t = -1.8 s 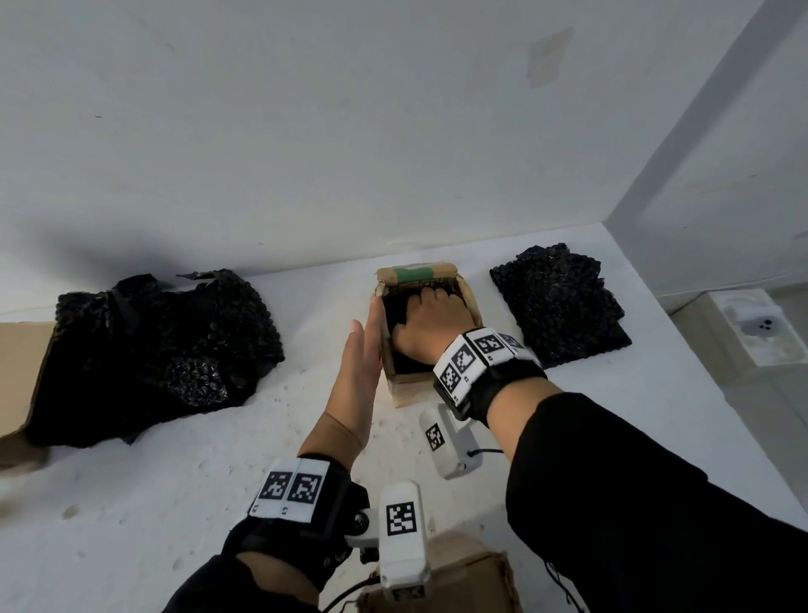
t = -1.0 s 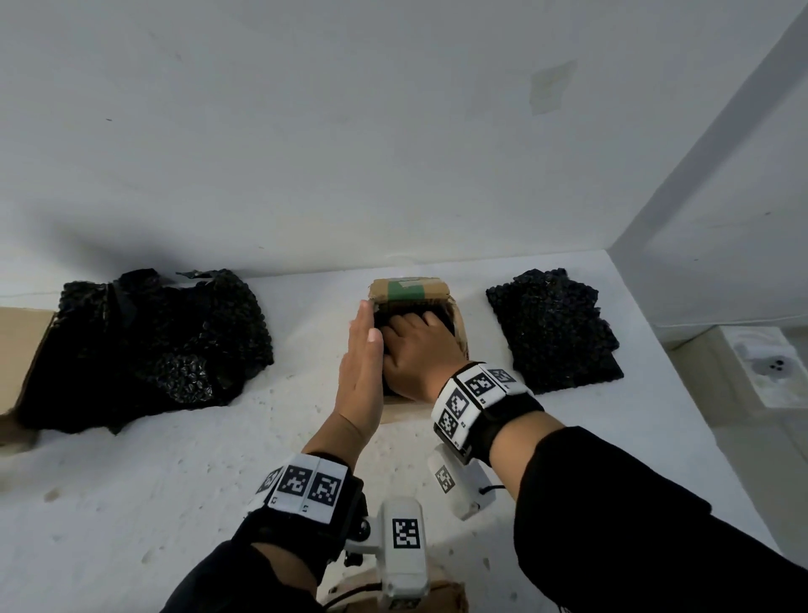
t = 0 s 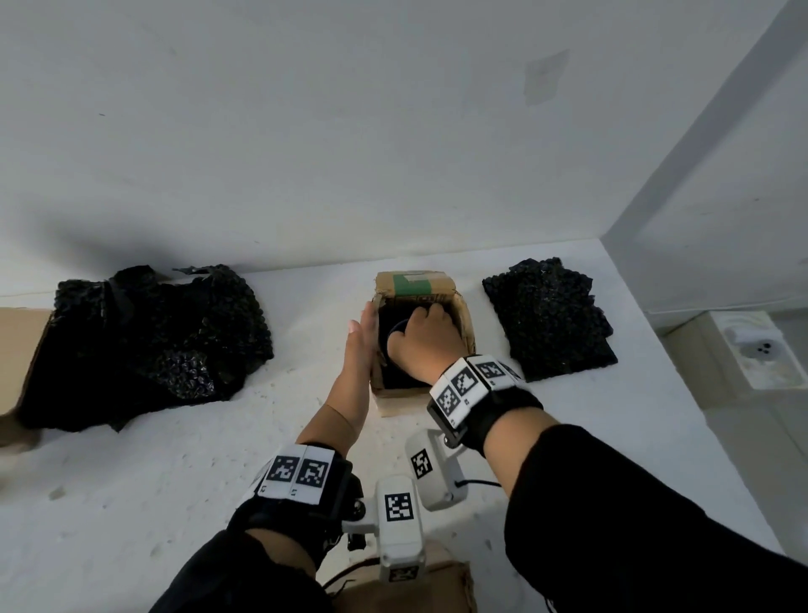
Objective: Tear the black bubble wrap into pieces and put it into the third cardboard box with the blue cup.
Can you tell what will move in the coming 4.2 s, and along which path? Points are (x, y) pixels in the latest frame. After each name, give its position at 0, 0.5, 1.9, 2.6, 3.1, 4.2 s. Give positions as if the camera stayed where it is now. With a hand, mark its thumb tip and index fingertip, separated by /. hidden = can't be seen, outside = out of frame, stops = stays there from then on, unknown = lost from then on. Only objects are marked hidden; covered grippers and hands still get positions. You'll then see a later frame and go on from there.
small brown cardboard box with green tape: (420, 337) (421, 341) (438, 338) (438, 338) (438, 338) (421, 346)
ragged black bubble wrap piece: (548, 315) (548, 315) (538, 306) (554, 268) (468, 261) (415, 325)
left hand: (354, 324)/(374, 302) (357, 324)/(375, 302) (550, 336)/(531, 291) (528, 278)/(562, 250) (451, 270)/(447, 264) (369, 314)/(380, 289)
right hand: (402, 335)/(417, 322) (384, 353)/(384, 324) (546, 321)/(547, 274) (557, 278)/(584, 259) (483, 264)/(493, 211) (464, 317)/(444, 305)

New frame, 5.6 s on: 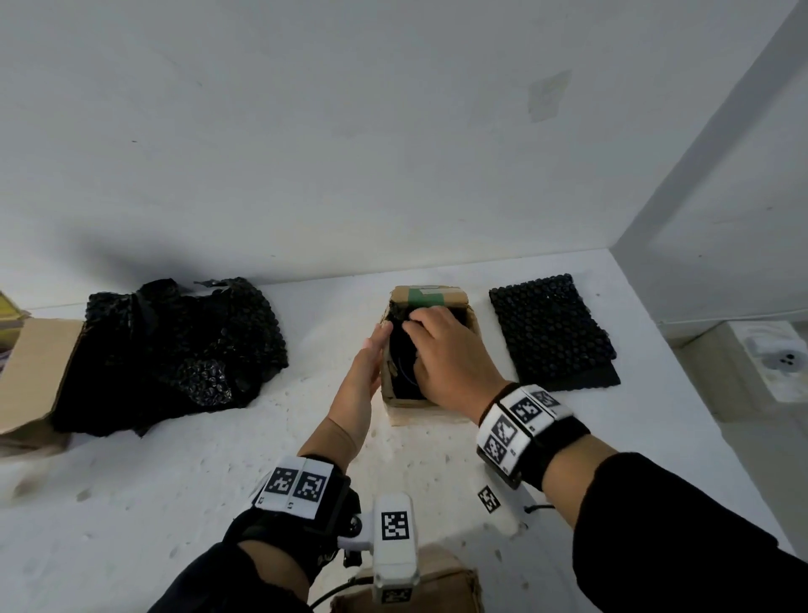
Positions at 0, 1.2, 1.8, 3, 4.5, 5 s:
ragged black bubble wrap piece: (407, 344) (416, 344) (412, 338) (416, 336) (397, 328) (397, 328)
left hand: (371, 335)/(393, 317) (376, 345)/(397, 321) (379, 341)/(391, 320) (376, 349)/(389, 321) (535, 299)/(529, 266) (541, 345)/(498, 324)
right hand: (416, 357)/(409, 329) (401, 372)/(414, 328) (404, 351)/(415, 335) (407, 382)/(411, 349) (556, 314)/(548, 291) (579, 339)/(601, 322)

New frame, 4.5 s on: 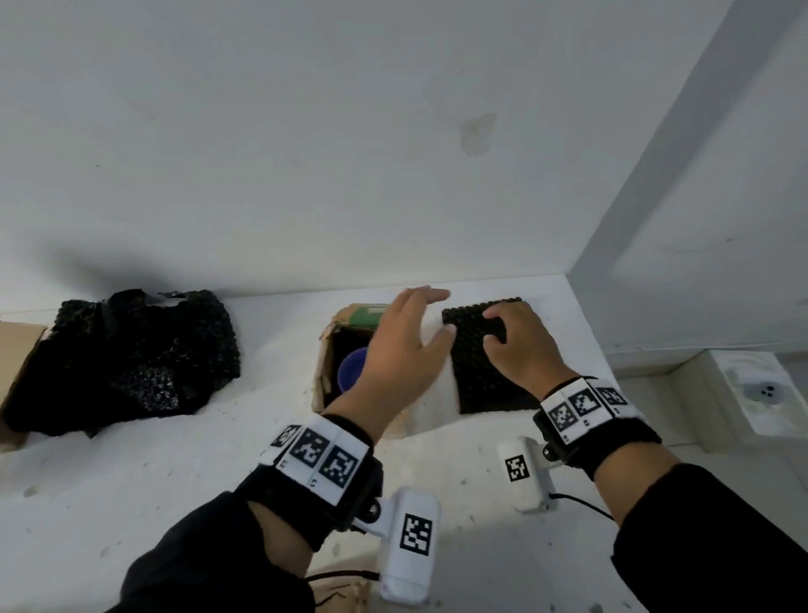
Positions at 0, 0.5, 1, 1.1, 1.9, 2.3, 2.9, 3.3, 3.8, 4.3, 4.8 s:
small brown cardboard box with green tape: (351, 360) (351, 360) (351, 360) (351, 360) (351, 404) (351, 428) (370, 369) (371, 372) (372, 370) (374, 365) (368, 371)
rectangular black bubble wrap sheet: (486, 356) (501, 352) (511, 355) (509, 338) (367, 370) (365, 368) (363, 366) (357, 373) (347, 369) (353, 363) (339, 367)
left hand: (447, 321)/(447, 289) (481, 365)/(444, 343) (474, 340)/(472, 340) (470, 321)/(465, 317) (338, 359)/(326, 339) (323, 360)/(322, 326) (318, 366)/(328, 329) (319, 373)/(326, 333) stops
right hand: (488, 335)/(484, 313) (522, 361)/(547, 345) (534, 350)/(535, 352) (531, 342)/(531, 339) (407, 373)/(430, 340) (328, 389)/(343, 335) (328, 397)/(336, 349) (390, 398)/(345, 347) (364, 382)/(338, 349) (334, 377)/(378, 339) (347, 374)/(365, 342)

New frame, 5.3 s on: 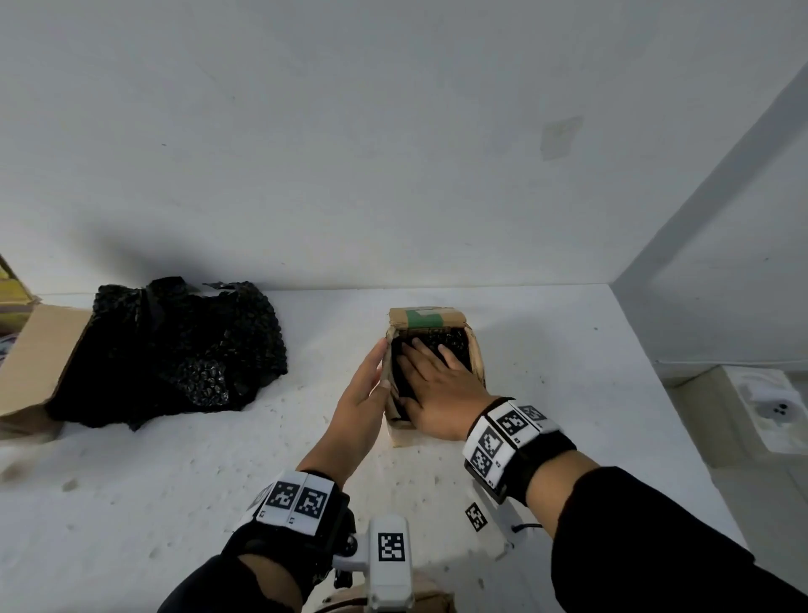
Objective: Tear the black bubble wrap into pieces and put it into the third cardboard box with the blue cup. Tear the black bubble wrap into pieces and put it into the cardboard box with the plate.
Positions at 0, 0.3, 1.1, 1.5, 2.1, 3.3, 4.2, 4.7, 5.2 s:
small brown cardboard box with green tape: (432, 372) (425, 379) (423, 381) (425, 372) (433, 366) (443, 358) (510, 371) stops
rectangular black bubble wrap sheet: (432, 367) (438, 388) (438, 388) hidden hidden hidden hidden hidden hidden
small black bubble wrap wad: hidden hidden hidden hidden hidden hidden (197, 389) (161, 349) outside
left hand: (382, 385)/(387, 339) (382, 387)/(392, 337) (366, 328)/(397, 332) (413, 409)/(403, 356) (413, 410)/(398, 356) (311, 419)/(317, 382) (168, 405)/(191, 365) (131, 361)/(112, 355) outside
right hand: (399, 393)/(396, 349) (435, 346)/(416, 338) (473, 355)/(459, 346) (446, 407)/(449, 371) (419, 455)/(452, 397) (410, 394)/(424, 345) (214, 409)/(216, 395) (196, 340)/(173, 331) outside

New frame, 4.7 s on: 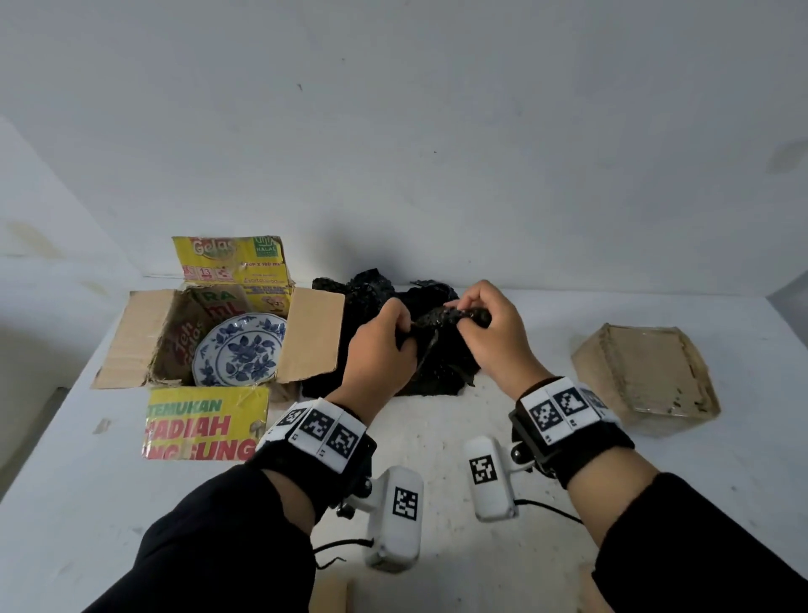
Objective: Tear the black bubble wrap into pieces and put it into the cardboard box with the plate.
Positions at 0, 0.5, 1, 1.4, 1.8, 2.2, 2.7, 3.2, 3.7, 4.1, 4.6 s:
small black bubble wrap wad: (442, 329) (333, 319) (234, 299) (218, 312) (221, 323) (219, 332) (220, 330) (217, 325) (213, 328) (213, 323) (218, 324)
left hand: (406, 339)/(406, 332) (311, 327)/(316, 316) (129, 312)/(166, 309) (140, 327)/(167, 311) (144, 347)/(172, 320) (139, 336)/(163, 310) (137, 336)/(166, 311) (148, 341)/(177, 316) (148, 345)/(173, 317) (148, 345)/(174, 318) (137, 341)/(169, 316)
right hand: (465, 323)/(462, 313) (334, 340)/(352, 321) (245, 304)/(227, 297) (208, 324)/(213, 315) (217, 346)/(228, 322) (218, 351)/(212, 314) (229, 357)/(229, 346) (220, 356)/(211, 325) (225, 344)/(207, 323) (233, 354)/(206, 323) (247, 323)/(216, 312)

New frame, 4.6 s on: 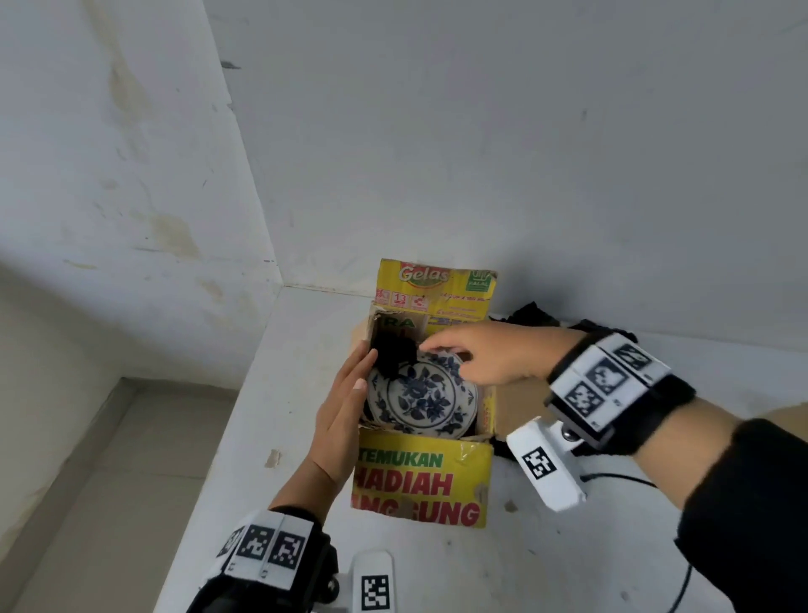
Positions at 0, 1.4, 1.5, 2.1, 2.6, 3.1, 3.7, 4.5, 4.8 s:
torn black bubble wrap strip: hidden (634, 428) (635, 432) (732, 389) (728, 377) (517, 352) (450, 345) hidden hidden
left hand: (363, 380)/(375, 349) (635, 430)/(636, 388) (635, 435)/(635, 392) (701, 393)/(698, 364) (719, 394)/(707, 349) (475, 366)/(484, 330) (421, 391)/(457, 356) (353, 355)/(380, 332) (350, 361)/(381, 335)
right hand: (462, 365)/(415, 346) (641, 425)/(636, 403) (645, 429)/(639, 425) (773, 369)/(777, 369) (766, 302)/(756, 288) (551, 347)/(572, 342) (434, 331)/(454, 322) (466, 343)/(455, 335) (453, 361)/(456, 346)

